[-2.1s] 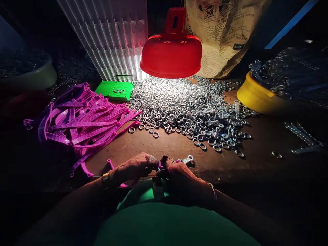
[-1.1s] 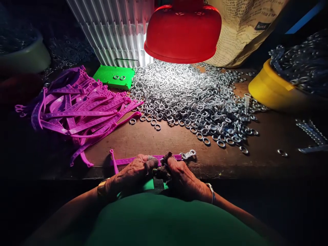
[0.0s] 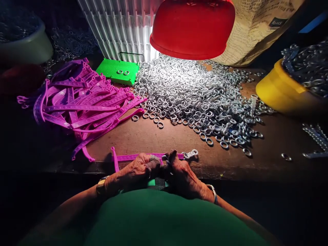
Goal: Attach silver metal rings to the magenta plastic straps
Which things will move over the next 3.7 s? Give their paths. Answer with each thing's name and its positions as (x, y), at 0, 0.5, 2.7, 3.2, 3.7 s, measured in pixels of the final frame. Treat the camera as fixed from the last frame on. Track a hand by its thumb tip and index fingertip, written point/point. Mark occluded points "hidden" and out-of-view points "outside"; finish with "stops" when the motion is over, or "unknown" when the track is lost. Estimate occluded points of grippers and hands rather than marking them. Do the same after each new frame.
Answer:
magenta plastic strap: hidden hidden (124, 106) (117, 108) (106, 136)
silver metal ring clasp: (165, 158) hidden (180, 149) stops
silver metal ring clasp: hidden hidden (178, 119) (172, 126) (168, 126)
left hand: (166, 166)/(158, 174) (167, 173)/(160, 178) (131, 112)/(132, 112) (101, 91)/(102, 96) (146, 124)/(149, 123)
right hand: (164, 171)/(165, 165) (162, 174)/(163, 171) (189, 117)/(184, 112) (182, 128)/(175, 122) (176, 125)/(171, 122)

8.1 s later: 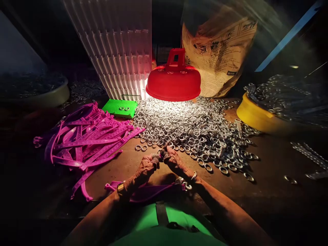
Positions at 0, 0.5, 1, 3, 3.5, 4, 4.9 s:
magenta plastic strap: (115, 186) (129, 202) (105, 215) (140, 203) stops
magenta plastic strap: hidden hidden hidden hidden (109, 140) (102, 156) (106, 164)
silver metal ring clasp: (161, 155) (165, 182) (163, 189) (182, 183) (182, 183) (182, 183) hidden
silver metal ring clasp: hidden hidden hidden hidden (181, 148) (177, 148) (151, 151)
left hand: (163, 158)/(160, 162) (167, 178)/(158, 186) (169, 198)/(165, 207) (133, 138)/(134, 133) (129, 127)/(130, 123) (119, 146)/(120, 147) (144, 159)/(149, 156)
right hand: (164, 153)/(163, 156) (164, 190)/(167, 185) (164, 208)/(169, 203) unknown

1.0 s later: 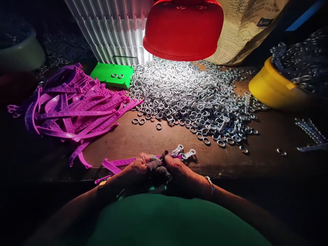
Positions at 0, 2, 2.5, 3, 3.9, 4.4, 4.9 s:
magenta plastic strap: (105, 179) (138, 170) stops
magenta plastic strap: hidden hidden (101, 111) (97, 129) (101, 136) stops
silver metal ring clasp: (161, 159) (179, 154) (179, 154) (179, 154) hidden hidden hidden
silver metal ring clasp: hidden hidden (182, 121) (177, 122) (149, 123) (149, 135) (147, 130)
left hand: (167, 166)/(162, 173) (129, 111)/(131, 106) (123, 96)/(124, 92) (114, 118)/(116, 119) (142, 132)/(147, 129) (148, 136)/(147, 136) (148, 127)/(148, 131)

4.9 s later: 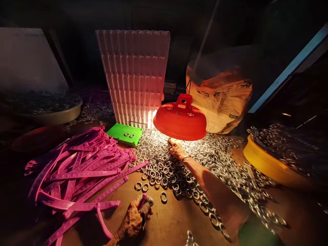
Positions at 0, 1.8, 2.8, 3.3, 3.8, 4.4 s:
magenta plastic strap: (95, 206) (97, 241) outside outside outside outside
silver metal ring clasp: (149, 201) (155, 208) (164, 208) (163, 215) outside outside
left hand: (152, 199)/(150, 202) (163, 208)/(156, 216) (165, 210)/(158, 217) (169, 220)/(161, 224) outside outside
right hand: (170, 147)/(167, 145) (162, 212)/(162, 211) unknown

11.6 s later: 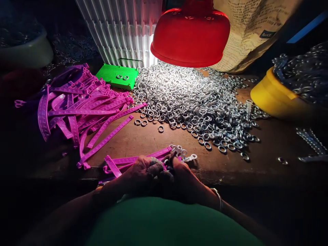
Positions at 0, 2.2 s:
magenta plastic strap: (115, 169) (108, 172)

